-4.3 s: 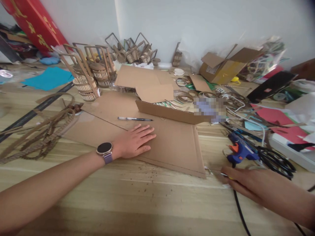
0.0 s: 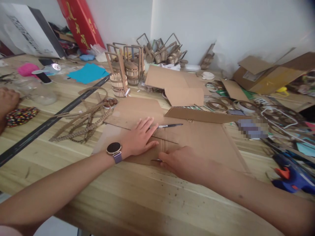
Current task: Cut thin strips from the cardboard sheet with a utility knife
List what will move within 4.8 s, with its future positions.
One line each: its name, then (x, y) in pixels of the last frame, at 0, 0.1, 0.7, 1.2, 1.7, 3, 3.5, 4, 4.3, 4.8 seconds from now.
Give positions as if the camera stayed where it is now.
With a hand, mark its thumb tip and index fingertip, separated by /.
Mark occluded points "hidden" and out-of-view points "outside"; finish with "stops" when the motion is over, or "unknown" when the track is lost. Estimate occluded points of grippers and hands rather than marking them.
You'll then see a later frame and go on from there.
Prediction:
yellow and black utility knife: (160, 161) (160, 161) (195, 159) (197, 159) (204, 160) (163, 160) (202, 161) (196, 165) (201, 164) (185, 165)
large flattened cardboard sheet: (172, 134) (172, 134) (172, 134) (172, 134) (172, 134) (172, 134) (172, 134) (173, 134) (175, 134) (187, 134)
black and white pen: (170, 126) (170, 126) (170, 126) (170, 126) (170, 126) (170, 126) (170, 126) (167, 126) (168, 126) (179, 127)
clear plastic ruler: (141, 130) (141, 130) (141, 130) (141, 130) (141, 130) (141, 130) (141, 130) (141, 130) (147, 132) (158, 132)
right hand: (164, 163)/(167, 162) (164, 163)/(166, 163) (174, 160)/(166, 166) (177, 162)/(168, 163) (185, 161)/(177, 164) (169, 161)/(170, 162) (183, 161)/(178, 164) (200, 165)/(196, 165) (204, 166)/(199, 167) (186, 166)/(186, 167)

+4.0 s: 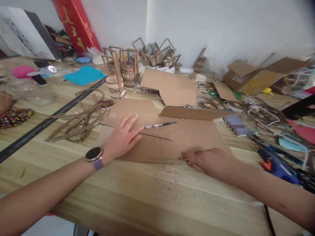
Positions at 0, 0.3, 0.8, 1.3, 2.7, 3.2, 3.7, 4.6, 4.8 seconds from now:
yellow and black utility knife: (188, 161) (192, 160) (178, 160) (153, 158) hidden (196, 156) (212, 158) (153, 159) (152, 159)
large flattened cardboard sheet: (166, 132) (169, 132) (179, 131) stops
black and white pen: (161, 125) (162, 125) (172, 125) stops
clear plastic ruler: (136, 129) (142, 131) (152, 131) stops
left hand: (139, 135)/(143, 128) (120, 140)/(120, 128) (135, 141)/(135, 128) (146, 145)/(147, 131) (146, 147)/(153, 140) stops
right hand: (191, 160)/(188, 161) (195, 161)/(191, 163) (178, 161)/(178, 163) (158, 159)/(161, 160) unknown

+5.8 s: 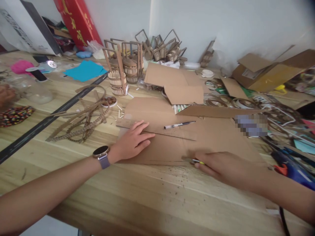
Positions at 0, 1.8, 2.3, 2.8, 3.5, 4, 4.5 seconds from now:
yellow and black utility knife: (201, 163) (184, 157) (165, 158) (149, 159) (146, 159) (190, 159) (186, 158)
right hand: (195, 164)/(196, 166) (166, 159)/(158, 164) unknown

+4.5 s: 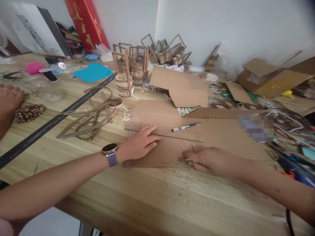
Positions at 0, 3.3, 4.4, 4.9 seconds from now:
yellow and black utility knife: (190, 161) (212, 159) (148, 163) (165, 162)
left hand: (155, 143)/(160, 139) (154, 148)/(162, 142) stops
right hand: (189, 162)/(190, 166) (185, 162)/(178, 165) (157, 161)/(156, 162) unknown

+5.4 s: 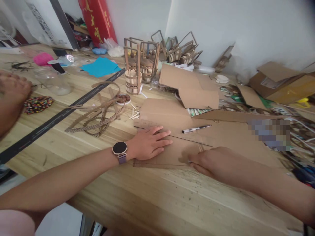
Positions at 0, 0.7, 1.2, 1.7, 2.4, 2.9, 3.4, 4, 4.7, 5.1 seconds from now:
yellow and black utility knife: (192, 164) (145, 164) (173, 164) (204, 165) (172, 163) (185, 163) (183, 162) (173, 164) (182, 163) hidden
right hand: (193, 162)/(194, 167) (158, 160)/(151, 160) unknown

